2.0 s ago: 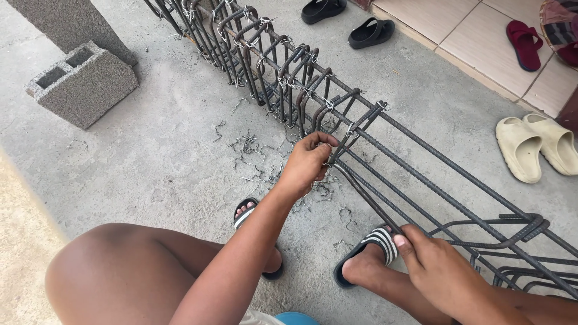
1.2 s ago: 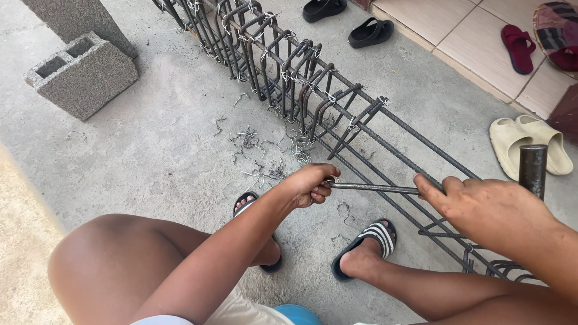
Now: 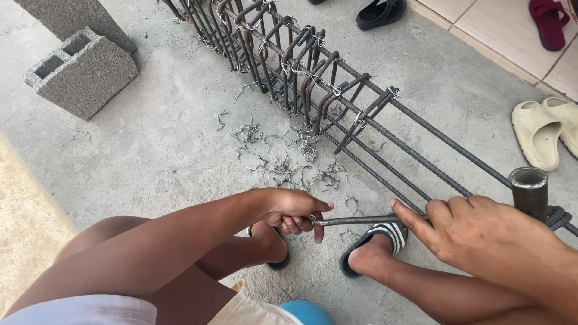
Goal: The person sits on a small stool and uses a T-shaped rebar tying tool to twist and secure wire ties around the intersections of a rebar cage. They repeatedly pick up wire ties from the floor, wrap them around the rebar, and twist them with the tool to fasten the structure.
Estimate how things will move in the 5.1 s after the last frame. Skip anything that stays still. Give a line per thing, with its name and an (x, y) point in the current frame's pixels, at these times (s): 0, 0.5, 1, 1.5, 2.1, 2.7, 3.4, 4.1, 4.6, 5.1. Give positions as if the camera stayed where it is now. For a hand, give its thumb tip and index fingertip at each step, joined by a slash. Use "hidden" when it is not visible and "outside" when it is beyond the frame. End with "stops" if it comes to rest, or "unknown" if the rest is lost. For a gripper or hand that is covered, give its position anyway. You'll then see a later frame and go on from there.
T-shaped metal rebar tying tool: (417, 218) (419, 203) (375, 228) (325, 213) (340, 250) (347, 250) (343, 245) (335, 240) (339, 240) (332, 245)
thin silver wire tie: (313, 219) (317, 168) (297, 150) (289, 152) (300, 207) (308, 215) (309, 219) (313, 223) stops
left hand: (331, 197)/(318, 236) (308, 163)/(307, 174) (298, 151)/(298, 148) (284, 150)/(291, 154) (296, 207)/(299, 205) (308, 226)/(313, 225) (311, 222)/(306, 226) stops
right hand: (446, 221)/(402, 196) (447, 223)/(427, 192) (378, 239)/(388, 247) (328, 221)/(331, 224) (345, 245)/(327, 241) (349, 260)/(352, 265) (343, 251)/(341, 258) (335, 246)/(336, 254) (337, 245)/(337, 253) (331, 250)/(335, 260)

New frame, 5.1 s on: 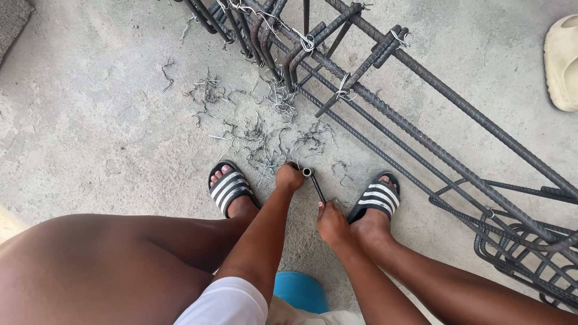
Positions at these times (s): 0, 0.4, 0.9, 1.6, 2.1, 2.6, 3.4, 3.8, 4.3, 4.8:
T-shaped metal rebar tying tool: (322, 199) (325, 200) (328, 205) (310, 192) (306, 183) (312, 188) (325, 196) (332, 205) (329, 202) (373, 160)
thin silver wire tie: (302, 178) (303, 180) (303, 183) (312, 183) (307, 183) (307, 182) (311, 179) (289, 163) (285, 117) hidden
left hand: (300, 173)/(299, 175) (305, 182)/(303, 183) (305, 184)/(304, 181) (307, 186)/(308, 186) (304, 197)/(306, 191) (303, 203)/(309, 191) (310, 177)/(310, 182) (292, 160)/(293, 166) (288, 122)/(287, 120) (315, 93)/(316, 93)
right hand: (320, 205)/(325, 213) (323, 204)/(328, 213) (334, 209)/(330, 219) (324, 186)/(317, 188) (322, 175)/(317, 178) (324, 175)/(319, 180) (332, 184)/(326, 193) (339, 187)/(334, 200) (330, 200)/(334, 203) (330, 143)/(328, 148)

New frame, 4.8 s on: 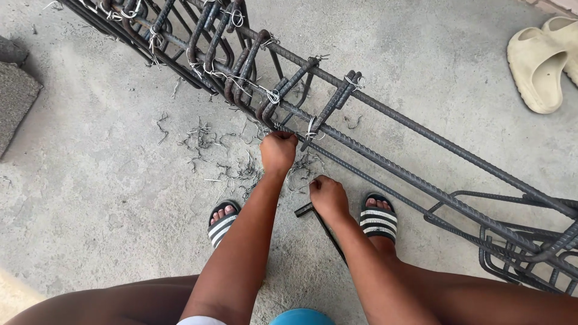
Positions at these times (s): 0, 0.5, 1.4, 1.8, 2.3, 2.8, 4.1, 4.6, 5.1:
thin silver wire tie: hidden hidden hidden (296, 138) (276, 145) (271, 190) (258, 181) stops
left hand: (293, 141)/(294, 140) (300, 142)/(299, 144) (302, 138)/(299, 145) (293, 134)/(284, 144) (274, 141)/(276, 158) (262, 173)/(269, 196) (244, 162)/(262, 180) (253, 167)/(265, 184) (247, 169)/(261, 183)
right hand: (313, 185)/(313, 189) (318, 162)/(319, 156) (310, 154)/(311, 153) (321, 149)/(320, 150) (340, 151)/(335, 144) (288, 184)/(282, 180) (267, 190)/(271, 197) (266, 190)/(260, 176) (265, 187)/(261, 185)

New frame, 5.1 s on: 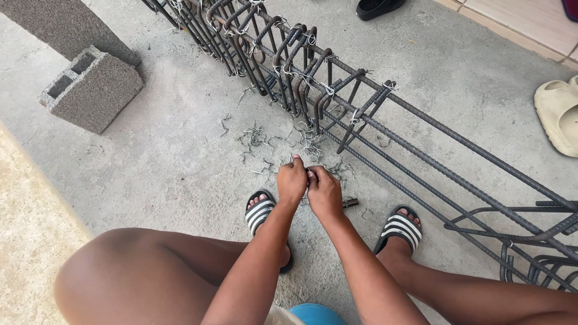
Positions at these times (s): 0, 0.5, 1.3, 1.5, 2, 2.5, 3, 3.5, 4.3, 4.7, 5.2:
thin silver wire tie: (306, 170) (307, 174) (313, 170) (313, 171) (326, 160) (336, 166) (340, 163) (341, 161) (340, 163) (342, 168) (340, 170)
left hand: (297, 158)/(304, 175) (300, 163)/(304, 179) (307, 150)/(308, 168) (308, 152)/(307, 170) (323, 158)/(328, 169) (337, 166)/(336, 163) (343, 163)/(336, 160) (338, 161)/(339, 162) (335, 161)/(335, 169) (337, 166)/(337, 171) (340, 168)/(337, 171)
right hand: (311, 174)/(307, 173) (311, 179)/(311, 186) (317, 168)/(313, 186) (316, 167)/(318, 184) (352, 180)/(347, 185) (366, 144)/(362, 149) (353, 154)/(354, 164) (350, 163)/(345, 166) (351, 166)/(346, 169) (343, 168)/(345, 171) (337, 171)/(343, 171)

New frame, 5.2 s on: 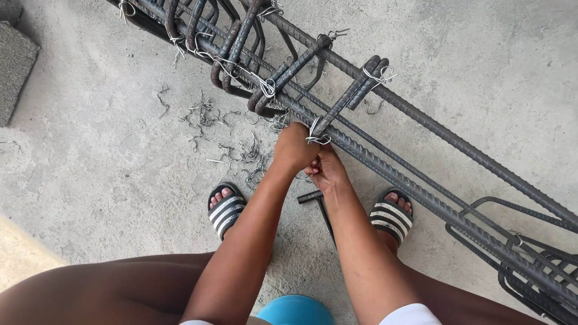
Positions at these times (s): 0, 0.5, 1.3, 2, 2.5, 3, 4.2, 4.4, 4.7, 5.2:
T-shaped metal rebar tying tool: (328, 226) (328, 226) (328, 226) (319, 234) (325, 242) (330, 250) (399, 191) (404, 188) (392, 178) (391, 183)
thin silver wire tie: (313, 145) (311, 148) (317, 147) (329, 134) (326, 132) (336, 131) (333, 123) (331, 125) stops
left hand: (311, 145)/(309, 147) (306, 143)/(306, 141) (312, 143)/(312, 146) (327, 137)/(330, 139) (325, 134)/(326, 135) (337, 139)/(337, 132) (329, 134)/(334, 127) stops
right hand: (309, 146)/(316, 145) (316, 144)/(320, 145) (319, 173)/(326, 176) (298, 208)/(305, 212) (297, 230)/(307, 227) (307, 237)/(308, 225) (428, 222)/(430, 209) (443, 225)/(444, 214) (427, 211)/(431, 210) (424, 213)/(425, 217)

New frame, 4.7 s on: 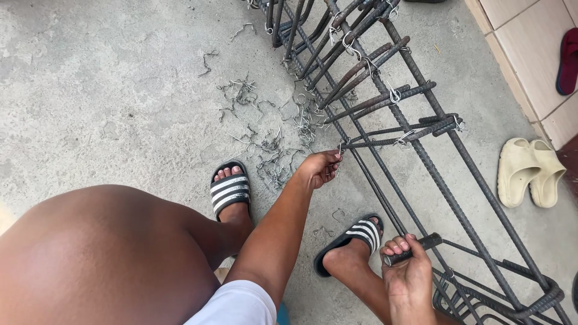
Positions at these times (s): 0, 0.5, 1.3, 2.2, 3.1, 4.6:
T-shaped metal rebar tying tool: (385, 207) (379, 211) (367, 211) (385, 203) (380, 187) (349, 211)
left hand: (337, 155)/(340, 152) (337, 155)/(338, 151) (337, 155)/(339, 151) (341, 156)/(352, 152) (344, 158)/(355, 156) (343, 157)/(349, 163)
right hand: (409, 237)/(412, 237) (402, 240)/(404, 242) (383, 243)/(379, 243) (405, 255)/(445, 234) (395, 220)/(409, 194) (355, 240)/(347, 236)

